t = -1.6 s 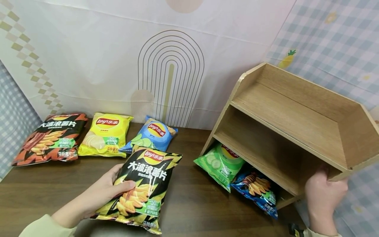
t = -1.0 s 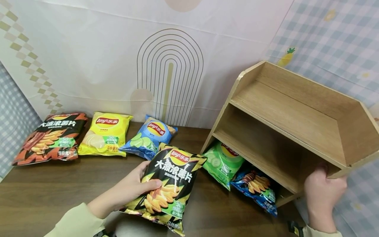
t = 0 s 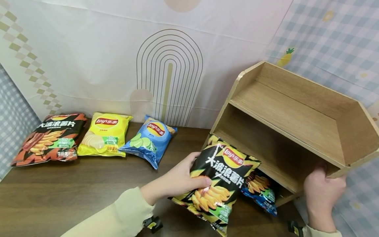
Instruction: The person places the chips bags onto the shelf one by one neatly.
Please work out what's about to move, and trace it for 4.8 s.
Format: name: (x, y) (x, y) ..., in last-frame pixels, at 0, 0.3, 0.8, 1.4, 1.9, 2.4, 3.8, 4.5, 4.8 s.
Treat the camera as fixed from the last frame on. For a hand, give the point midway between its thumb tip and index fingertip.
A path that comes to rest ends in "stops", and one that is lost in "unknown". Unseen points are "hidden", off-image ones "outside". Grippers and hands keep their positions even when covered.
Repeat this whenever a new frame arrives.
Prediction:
black and yellow chips bag: (218, 182) (236, 171) (247, 156) (242, 156) (242, 153) (242, 152) (268, 154) (274, 157) (281, 158)
left hand: (209, 165) (226, 155) (239, 143) (232, 152) (225, 147) (221, 148) (251, 148) (257, 152) (261, 153)

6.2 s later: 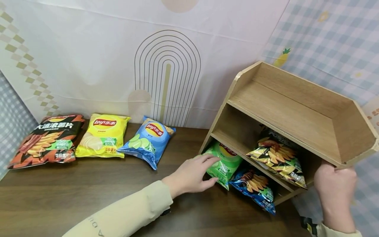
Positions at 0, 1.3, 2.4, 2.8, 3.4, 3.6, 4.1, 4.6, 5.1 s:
light blue lime chips bag: (149, 141) (149, 141) (153, 144) (155, 150) (156, 151) (155, 151) (155, 154) stops
left hand: (221, 168) (169, 134) (165, 144) (166, 146) (153, 145) (152, 148) (152, 149) (148, 156) (148, 156)

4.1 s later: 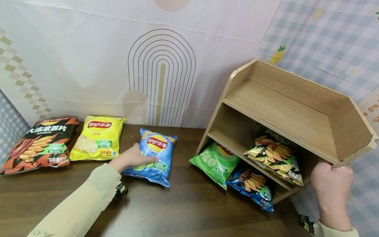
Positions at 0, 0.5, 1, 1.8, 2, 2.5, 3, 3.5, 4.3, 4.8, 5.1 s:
light blue lime chips bag: (152, 155) (152, 158) (151, 157) (152, 158) (154, 159) (161, 166) (171, 177) (187, 179) (225, 171) (235, 160) (236, 149)
left hand: (148, 151) (144, 158) (144, 157) (146, 158) (147, 158) (154, 163) (162, 170) (178, 173) (212, 167) (224, 157) (228, 147)

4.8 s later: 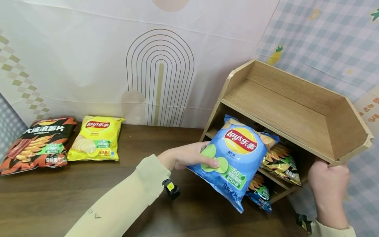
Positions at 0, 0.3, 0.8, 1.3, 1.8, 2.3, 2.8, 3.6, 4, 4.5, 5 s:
light blue lime chips bag: (233, 159) (234, 149) (232, 141) (229, 140) (230, 139) (229, 139) (230, 140) (235, 134) (235, 130) stops
left hand: (222, 157) (226, 146) (224, 143) (213, 140) (213, 139) (217, 145) (219, 147) (229, 139) (226, 134) (224, 135) (223, 137)

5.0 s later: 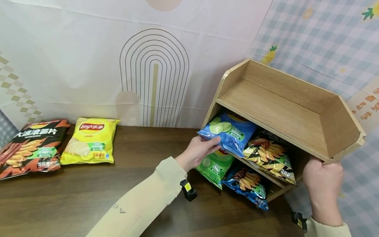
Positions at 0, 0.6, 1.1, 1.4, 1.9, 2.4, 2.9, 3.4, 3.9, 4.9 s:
left hand: (219, 137) (224, 142) (223, 142) (215, 143) (192, 155) (162, 148) (125, 138) (107, 137) (104, 138) (109, 144)
right hand: (321, 154) (320, 155) (320, 154) (320, 155) (320, 154) (322, 152) (321, 153) (320, 155) (320, 154) (319, 161)

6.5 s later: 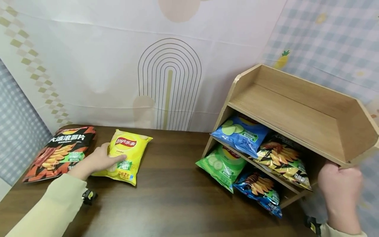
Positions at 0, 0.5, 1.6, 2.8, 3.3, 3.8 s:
yellow chips bag: (123, 156) (121, 155) (132, 163) (133, 162) stops
left hand: (119, 149) (116, 155) (126, 162) (127, 164) (129, 164) (129, 161)

